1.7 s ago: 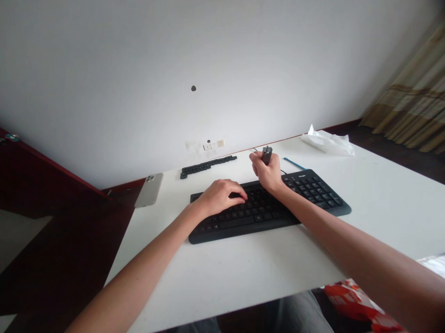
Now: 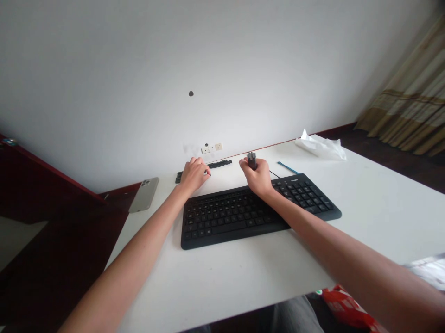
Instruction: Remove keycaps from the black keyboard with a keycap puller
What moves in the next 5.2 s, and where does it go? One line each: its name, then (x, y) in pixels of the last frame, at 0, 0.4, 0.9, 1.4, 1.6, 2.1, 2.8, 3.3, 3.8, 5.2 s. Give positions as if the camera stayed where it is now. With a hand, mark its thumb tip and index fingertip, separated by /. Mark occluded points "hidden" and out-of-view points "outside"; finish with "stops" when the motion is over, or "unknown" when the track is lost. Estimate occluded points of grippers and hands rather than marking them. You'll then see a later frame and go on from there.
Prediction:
dark keycap puller: (252, 164) (252, 165) (254, 164) (259, 158) (254, 160) (245, 165) (240, 176) (235, 176) (255, 193) (266, 186)
left hand: (209, 175)/(209, 176) (207, 170)/(209, 173) (207, 169)/(208, 169) (266, 228)/(250, 204) (266, 228)/(248, 203) (268, 229)/(248, 207) (244, 203)/(248, 197) (249, 202)/(249, 202) (248, 204)/(255, 189) (241, 202)/(245, 201)
right hand: (242, 162)/(253, 172) (241, 163)/(253, 172) (241, 161)/(253, 173) (244, 155)/(255, 167) (240, 156)/(251, 170) (230, 168)/(245, 177) (228, 190)/(243, 190) (220, 181)/(234, 189) (234, 189)/(246, 205) (253, 175)/(265, 191)

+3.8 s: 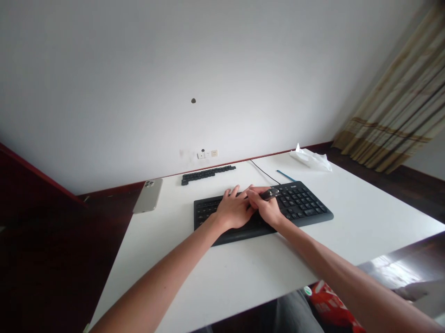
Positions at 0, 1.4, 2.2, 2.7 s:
dark keycap puller: (267, 194) (276, 189) (270, 189) (268, 190)
black keycap: hidden (251, 203) (212, 183) (218, 173)
left hand: (256, 205)/(260, 193) (250, 203)/(253, 203) (211, 184)/(213, 185) (217, 174)/(218, 177)
right hand: (247, 191)/(258, 205) (264, 179)/(274, 193) (260, 181)/(272, 194) (258, 183)/(270, 194)

